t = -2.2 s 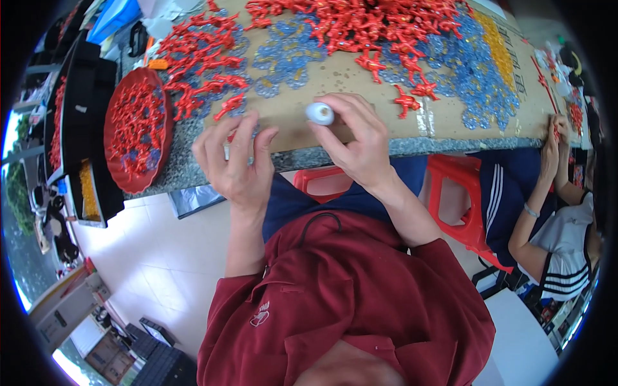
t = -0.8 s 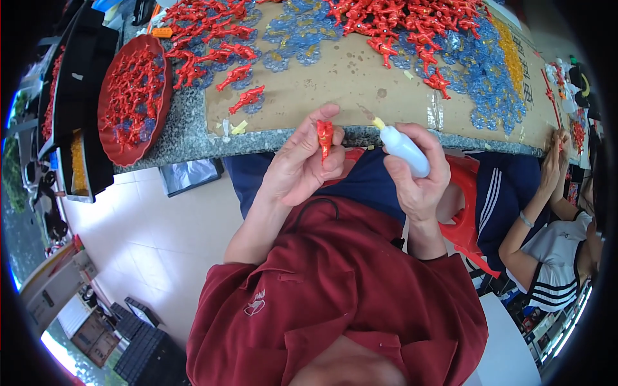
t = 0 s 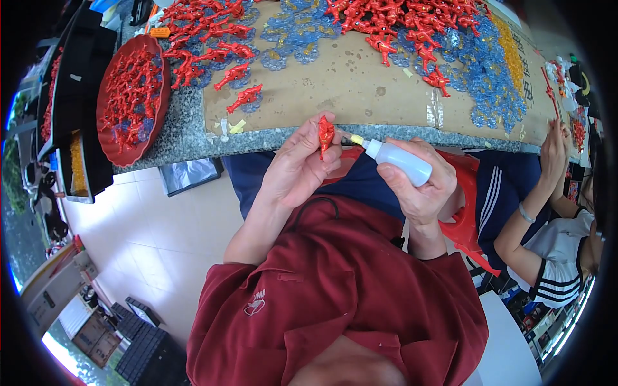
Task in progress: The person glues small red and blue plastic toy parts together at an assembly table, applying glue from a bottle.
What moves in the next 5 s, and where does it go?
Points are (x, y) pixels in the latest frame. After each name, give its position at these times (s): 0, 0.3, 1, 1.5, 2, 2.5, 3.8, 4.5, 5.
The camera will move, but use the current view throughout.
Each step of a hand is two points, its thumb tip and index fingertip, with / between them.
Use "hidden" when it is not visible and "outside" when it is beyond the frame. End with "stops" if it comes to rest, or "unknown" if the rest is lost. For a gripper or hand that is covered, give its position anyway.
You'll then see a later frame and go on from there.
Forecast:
white glue bottle: (399, 161) (398, 163) (312, 85) stops
red plastic figure: (325, 134) (330, 136) (306, 142) (310, 145) (346, 139) (350, 145) (348, 159) (348, 166) (275, 120)
translucent blue plastic base: hidden hidden hidden (323, 37) (369, 128) (380, 153) (364, 173) (363, 180) (281, 116)
left hand: (309, 124)/(332, 115) (313, 124)/(337, 116) (292, 141)/(306, 123) (296, 144)/(311, 130) (332, 134)/(356, 123) (341, 147)/(357, 136) (346, 169)/(345, 154) (353, 174)/(354, 163) (284, 128)/(276, 112)
right hand: (374, 167)/(392, 140) (376, 171)/(391, 143) (315, 100)/(319, 73) (341, 44)/(336, 27) (373, 141)/(369, 111) (384, 163)/(385, 141) (360, 179)/(370, 162) (360, 180)/(369, 167) (347, 141)/(360, 107)

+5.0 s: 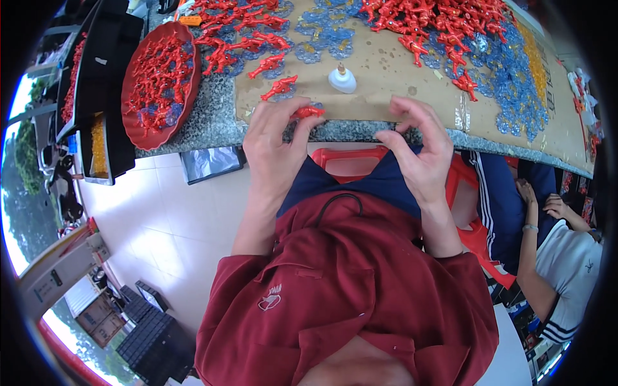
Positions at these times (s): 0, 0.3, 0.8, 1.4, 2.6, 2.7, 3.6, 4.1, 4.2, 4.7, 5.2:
white glue bottle: (342, 80) (344, 80) (410, 93) (423, 102) (456, 103) (463, 105) (437, 147) (418, 145) (422, 148) (434, 145) (342, 75)
red plastic figure: (308, 112) (274, 78) stops
red plastic figure: (414, 45) (414, 45) (414, 45) (414, 45) (414, 45) (426, 39) (348, 106) (348, 106) (350, 107) (350, 107) (328, 129)
translucent blue plastic base: (315, 108) (299, 99) (274, 84) stops
bunch of translucent blue bases: (325, 34) (325, 34) (331, 14) (374, 49) hidden hidden (379, 52) stops
left hand: (316, 121)/(310, 104) (280, 83)/(272, 70) (353, 57)/(345, 27) (355, 36)/(343, 17) (416, 49)/(418, 34) (420, 46)/(420, 28) (333, 105)/(348, 90) (334, 105)/(353, 91) (334, 105)/(354, 91) (335, 105)/(354, 93) (312, 126)/(328, 116)
right hand: (379, 138)/(393, 105) (345, 100)/(354, 66) (399, 102)/(411, 84) (411, 109)/(423, 91) (442, 107)/(452, 87) (448, 105)/(456, 87) (409, 148)/(432, 120) (396, 153)/(414, 124) (397, 153)/(417, 124) (404, 151)/(423, 121) (344, 88)/(348, 62)

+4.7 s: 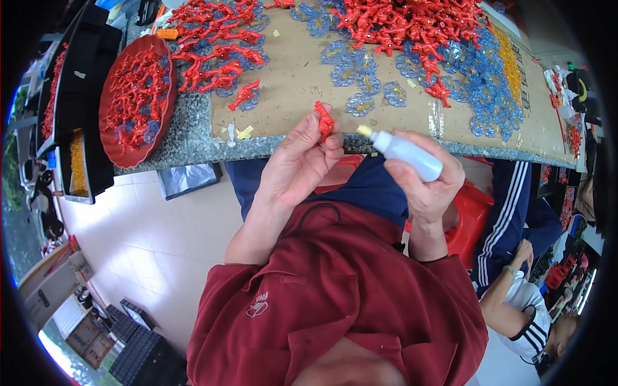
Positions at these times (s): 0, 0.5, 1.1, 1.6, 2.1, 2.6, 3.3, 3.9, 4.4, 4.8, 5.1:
white glue bottle: (408, 155) (317, 90) (315, 91) (315, 91) (315, 91) (315, 91) (315, 91) (315, 91) (320, 92) (413, 110) (439, 120)
red plastic figure: (324, 122) (303, 143) (331, 136) (337, 144) (346, 150) (352, 157) (349, 167) (345, 167) (287, 99) (273, 88) (273, 88)
translucent blue plastic base: (360, 105) (360, 114) (361, 126) (362, 140) (377, 161) (372, 164) (364, 182) (360, 180) (295, 99) (290, 98) (285, 97)
left hand: (309, 120)/(328, 107) (287, 142)/(303, 131) (316, 132)/(333, 121) (326, 139)/(343, 129) (344, 156)/(342, 138) (347, 159)/(345, 145) (345, 183)/(346, 161) (348, 178)/(350, 162) (292, 106)/(283, 92) (353, 41)/(341, 21) (359, 27)/(353, 14)
right hand: (379, 163)/(396, 132) (318, 102)/(322, 77) (364, 138)/(368, 121) (372, 150)/(368, 127) (380, 163)/(378, 143) (376, 165)/(373, 149) (360, 187)/(371, 170) (356, 187)/(363, 169) (326, 107)/(331, 83) (405, 115)/(412, 96) (428, 124)/(432, 102)

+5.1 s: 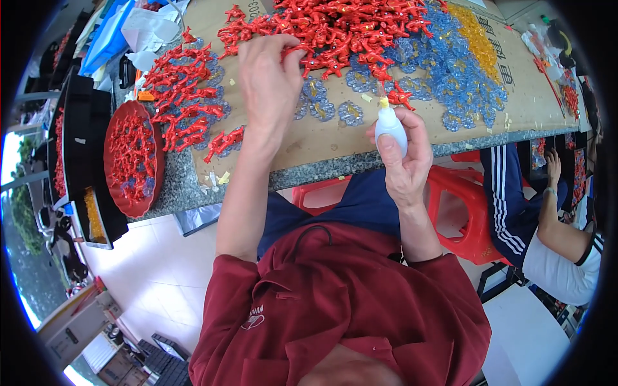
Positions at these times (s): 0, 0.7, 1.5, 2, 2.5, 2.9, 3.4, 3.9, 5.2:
white glue bottle: (390, 131) (359, 184) (362, 187) (367, 188) (315, 142) (302, 141) stops
red plastic figure: (295, 51) (289, 162) (297, 164) (300, 163) (289, 167) (294, 169) (303, 173) (312, 179) (304, 165)
translucent blue plastic base: (351, 114) (351, 114) (351, 114) (351, 114) (351, 114) (353, 111) (350, 123) (363, 128) (347, 131)
left hand: (302, 55)/(292, 45) (275, 161)/(289, 152) (283, 163)/(300, 148) (287, 164)/(302, 148) (283, 173)/(283, 155) (286, 175)/(287, 161) (298, 180)/(302, 165) (305, 184)/(304, 169) (302, 174)/(302, 159)
right hand: (382, 138)/(387, 112) (345, 192)/(355, 160) (347, 195)/(358, 163) (354, 195)/(361, 167) (322, 152)/(325, 130) (365, 122)/(368, 105) (358, 133)/(358, 111) (361, 142)/(362, 115) (350, 134)/(346, 118)

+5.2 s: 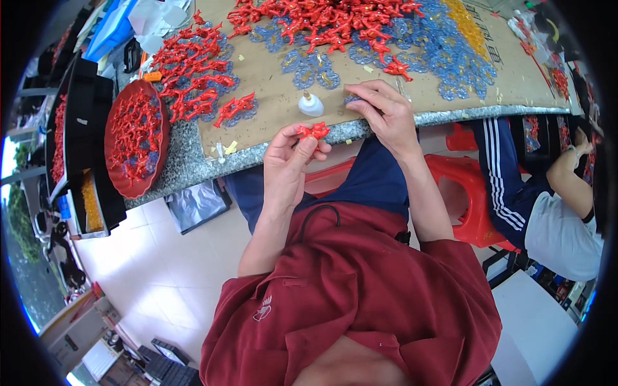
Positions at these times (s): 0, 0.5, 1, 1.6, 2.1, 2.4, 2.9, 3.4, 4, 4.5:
red plastic figure: (313, 131) (318, 130) (318, 132) (345, 141) (376, 140) (411, 142) (437, 148) (446, 148) (444, 158) (434, 156)
translucent blue plastic base: (352, 100) (360, 89) (358, 92) (351, 88) (358, 89) stops
left hand: (311, 140)/(310, 126) (317, 137)/(315, 122) (316, 139)/(314, 127) (341, 144)/(340, 131) (369, 147)/(368, 134) (406, 147)/(407, 136) (427, 149)/(429, 141) (441, 150)/(442, 141) (441, 155)/(443, 147) (427, 156)/(432, 147)
right hand: (355, 104)/(352, 88) (364, 93)/(363, 75) (362, 96)/(362, 80) (354, 95)/(355, 78) (395, 143)/(399, 137) (420, 148)/(423, 143) (453, 154)/(445, 149) (459, 157)/(453, 154) (447, 168)/(467, 153) (439, 166)/(460, 142)

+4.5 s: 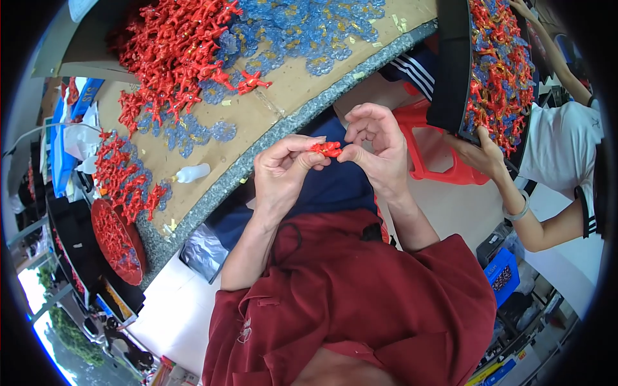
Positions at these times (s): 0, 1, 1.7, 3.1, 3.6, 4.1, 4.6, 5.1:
white glue bottle: (192, 174) (192, 174) (192, 174) (192, 174) (312, 102) (292, 98) (238, 150) (249, 181)
red plastic figure: (327, 150) (305, 146) (291, 138) hidden hidden hidden hidden hidden
red plastic figure: (251, 82) (251, 82) (251, 82) (251, 82) (259, 86) (227, 104) (225, 177) (211, 185)
left hand: (319, 154)/(320, 141) (298, 154)/(294, 138) (290, 146)/(280, 127) (209, 223)/(213, 216) (256, 90)/(247, 68) (215, 109)/(215, 90) (217, 187)/(211, 171) (200, 193)/(207, 177)
right hand: (338, 156)/(355, 113) (324, 145)/(337, 116) (306, 139)/(299, 125) (207, 172)/(194, 151) (308, 109)/(321, 87) (287, 109)/(295, 78) (236, 167)/(234, 136) (249, 193)/(245, 160)

